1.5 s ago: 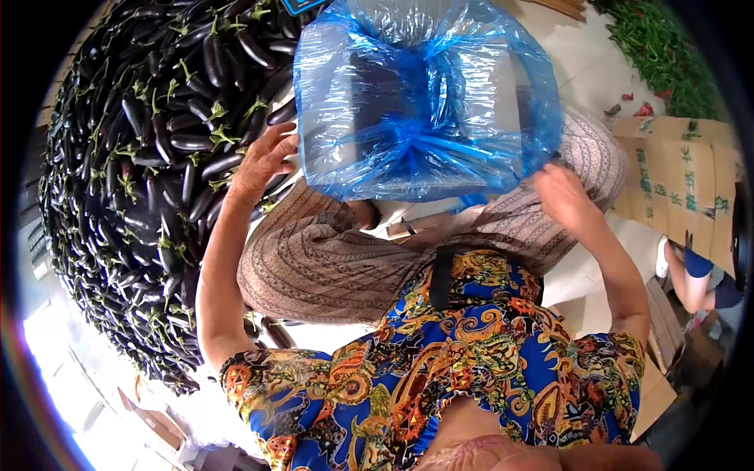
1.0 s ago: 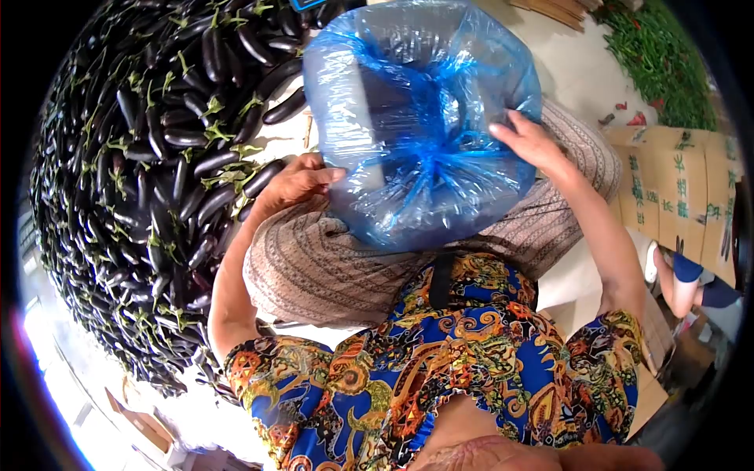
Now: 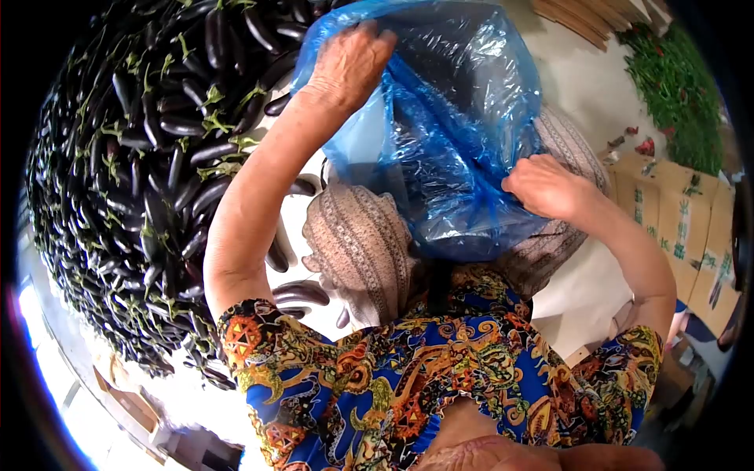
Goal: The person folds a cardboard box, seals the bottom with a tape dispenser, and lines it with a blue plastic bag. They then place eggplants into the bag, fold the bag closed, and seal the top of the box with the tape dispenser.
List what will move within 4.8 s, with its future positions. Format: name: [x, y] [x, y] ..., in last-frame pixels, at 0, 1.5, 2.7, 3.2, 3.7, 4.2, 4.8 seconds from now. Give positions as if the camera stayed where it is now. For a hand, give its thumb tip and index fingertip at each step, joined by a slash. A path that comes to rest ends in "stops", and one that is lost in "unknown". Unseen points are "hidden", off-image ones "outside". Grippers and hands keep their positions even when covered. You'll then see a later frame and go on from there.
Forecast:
blue plastic bag: [430, 130] [421, 123] [452, 125] [467, 127] [445, 134] [451, 115] [456, 156]
dark purple eggplant: [280, 104] [280, 104] [280, 104] [280, 104] [299, 100] [448, 114] hidden
left hand: [369, 50]/[379, 44] [271, 248]/[258, 209] [335, 35]/[330, 39] [320, 116]/[306, 102] [312, 111]/[294, 107] [434, 157]/[463, 105] [411, 129]/[425, 111]
right hand: [527, 196]/[521, 188] [457, 100]/[443, 99] [413, 120]/[425, 76] [458, 151]/[456, 133] [499, 69]/[502, 57] [496, 75]/[499, 29] [480, 87]/[482, 47]

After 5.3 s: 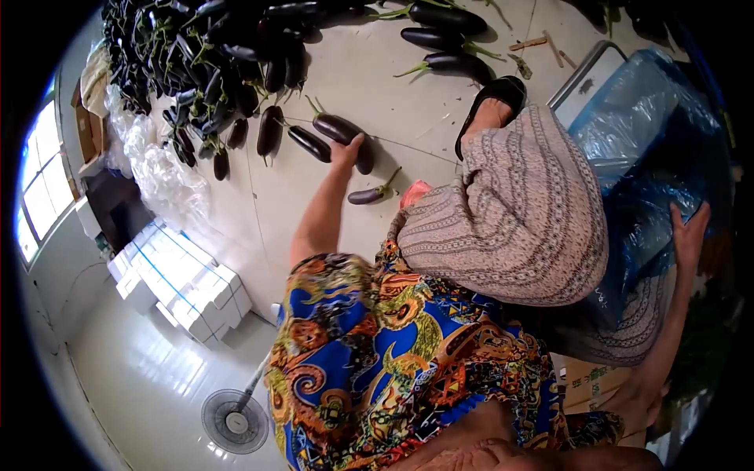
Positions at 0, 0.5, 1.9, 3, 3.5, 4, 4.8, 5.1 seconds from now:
blue plastic bag: [648, 177] [649, 185] [657, 177] [652, 177] [638, 179] [634, 164] [651, 166] [655, 174]
long curved purple eggplant: [346, 135] [421, 63] [393, 48] stops
small purple eggplant: [366, 195] [366, 195] [380, 192] [409, 103] stops
slender dark eggplant: [310, 144] [310, 144] [310, 144] [389, 93] [694, 189] hidden hidden hidden
large dark eggplant: hidden hidden hidden hidden hidden outside [553, 2] outside
left hand: [361, 136]/[345, 139] [406, 84]/[435, 60] [384, 207]/[373, 187] [377, 103]/[396, 94] [675, 216]/[713, 207] [612, 156]/[610, 153] outside outside
right hand: [677, 203]/[703, 198] [679, 205]/[703, 198] [686, 203]/[706, 194] [684, 204]/[705, 197] [679, 191]/[707, 177] [675, 185]/[696, 167] [698, 206]/[709, 200] [734, 220]/[731, 210]

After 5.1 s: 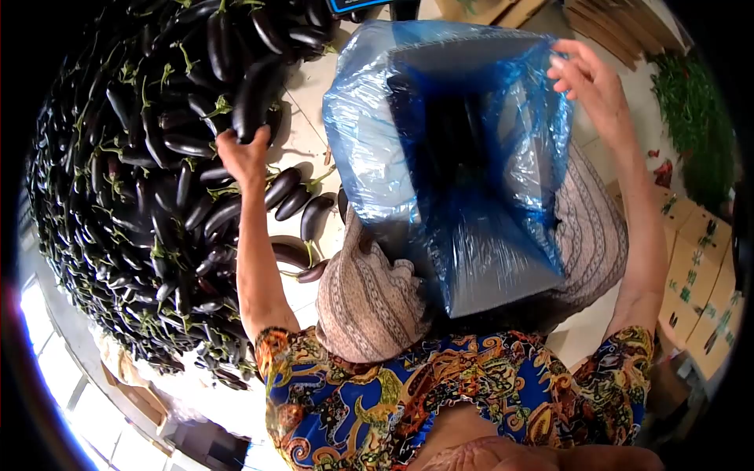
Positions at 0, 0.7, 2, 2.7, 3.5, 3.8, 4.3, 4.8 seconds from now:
large dark eggplant: [256, 97] [519, 198] [512, 208] [521, 188] [583, 156] [581, 165] [585, 166] [479, 152]
glossy dark eggplant: hidden hidden hidden [292, 170] [329, 200] [486, 161] hidden hidden
left hand: [262, 127]/[234, 126] [325, 152]/[328, 130] [288, 165]/[281, 149] [277, 194]/[301, 155] [351, 246]/[319, 140] [477, 186]/[474, 136] [448, 181]/[457, 169] [396, 166]/[419, 138]
right hand: [557, 62]/[552, 51] [513, 185]/[498, 173] [490, 198]/[505, 183] [509, 162]/[511, 151] [611, 120]/[570, 105] [614, 120]/[564, 107] [619, 118]/[564, 88] [460, 141]/[465, 116]

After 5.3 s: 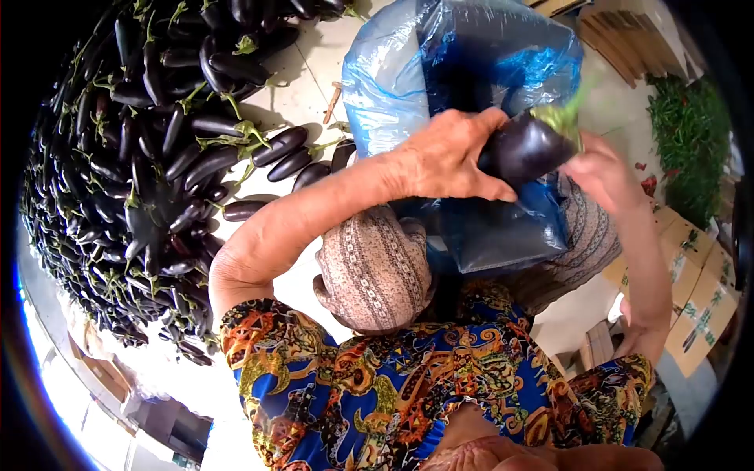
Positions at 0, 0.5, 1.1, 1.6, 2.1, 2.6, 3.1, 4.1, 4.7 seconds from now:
long curved purple eggplant: [246, 211] [246, 211] [246, 211] [246, 211] [246, 211] [246, 211] [250, 217] [271, 208] [271, 208]
large dark eggplant: [527, 147] [561, 179] hidden hidden hidden hidden hidden hidden hidden
dark purple eggplant: [279, 146] [279, 146] [279, 146] [292, 142] [269, 153] [272, 217] [263, 297] [263, 297] hidden
long dark eggplant: hidden hidden hidden hidden hidden hidden hidden [195, 177] [523, 186]
left hand: [508, 196]/[504, 133] [411, 119]/[392, 65] [364, 120]/[364, 100] [295, 145]/[297, 126] [296, 166]/[285, 126] [299, 191]/[283, 181] [262, 206]/[244, 223] [215, 175]/[190, 170] [373, 100]/[373, 87]
right hand: [578, 148]/[542, 121] [570, 137]/[544, 107] [444, 133]/[444, 94] [472, 134]/[483, 113] [445, 139]/[445, 115] [466, 145]/[454, 123] [483, 151]/[476, 147] [496, 117]/[476, 80] [508, 153]/[499, 145]

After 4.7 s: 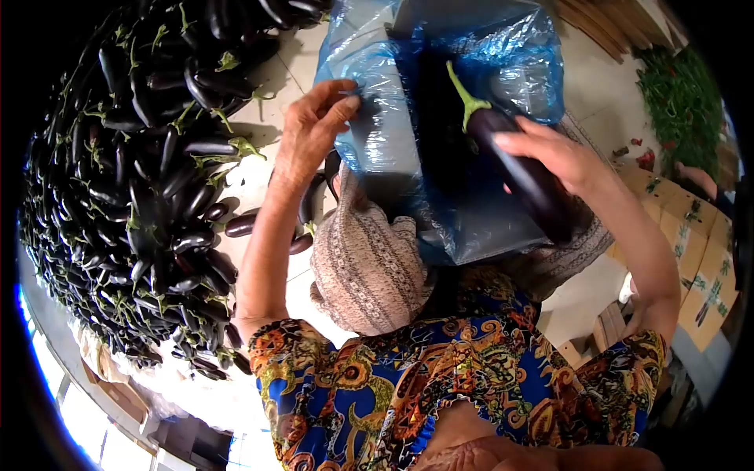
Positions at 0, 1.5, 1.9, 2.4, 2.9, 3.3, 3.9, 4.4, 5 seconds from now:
blue plastic bag: [448, 124] [470, 124] [470, 124] [470, 124] [470, 124] [470, 124] [470, 124] [460, 140] [454, 141]
plump purple eggplant: hidden [342, 70] [497, 147] [496, 158] [489, 140] hidden hidden hidden hidden
left hand: [357, 99]/[358, 86] [327, 93]/[307, 48] [485, 107]/[503, 110] [484, 141]/[491, 137] [429, 111]/[445, 90] [473, 147]/[483, 132] [436, 118]/[454, 99] [461, 93]/[461, 80] [450, 113]/[429, 94]
right hand: [503, 139]/[493, 133] [476, 196]/[493, 158] [458, 219]/[467, 193] [511, 166]/[514, 161] [507, 163]/[502, 138] [500, 182]/[502, 151] [492, 134]/[489, 132] [450, 139]/[464, 121] [453, 135]/[467, 128]

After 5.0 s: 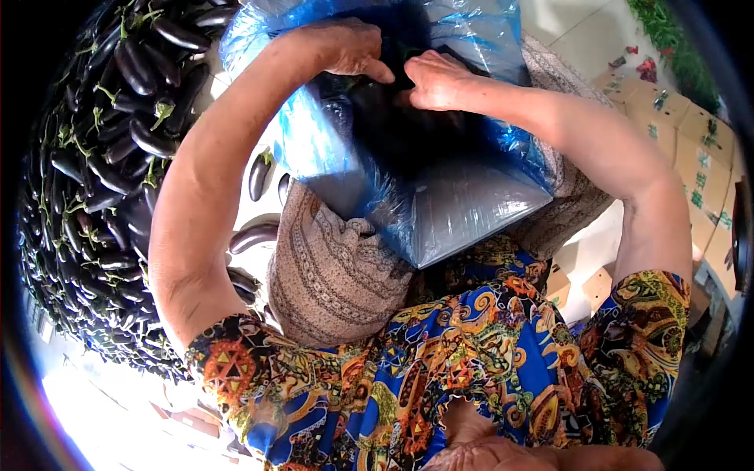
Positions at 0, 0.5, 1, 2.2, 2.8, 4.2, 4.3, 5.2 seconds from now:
blue plastic bag: [395, 118] [399, 114] [411, 110] [422, 104] [374, 80] [431, 96] stops
dark purple eggplant: hidden hidden hidden [131, 146] [133, 57] [284, 146] stops
long glossy purple eggplant: hidden hidden hidden hidden hidden [151, 167] [180, 152] [214, 163]
left hand: [390, 79]/[362, 66] [360, 67]/[356, 65] [380, 89]/[377, 76] [154, 152]/[150, 151] [133, 72]/[146, 67] [166, 212]/[183, 164] [187, 203]/[198, 156] [227, 192]/[214, 186]
right hand: [406, 98]/[422, 84] [397, 98]/[409, 86] [437, 82]/[429, 63] outside unknown

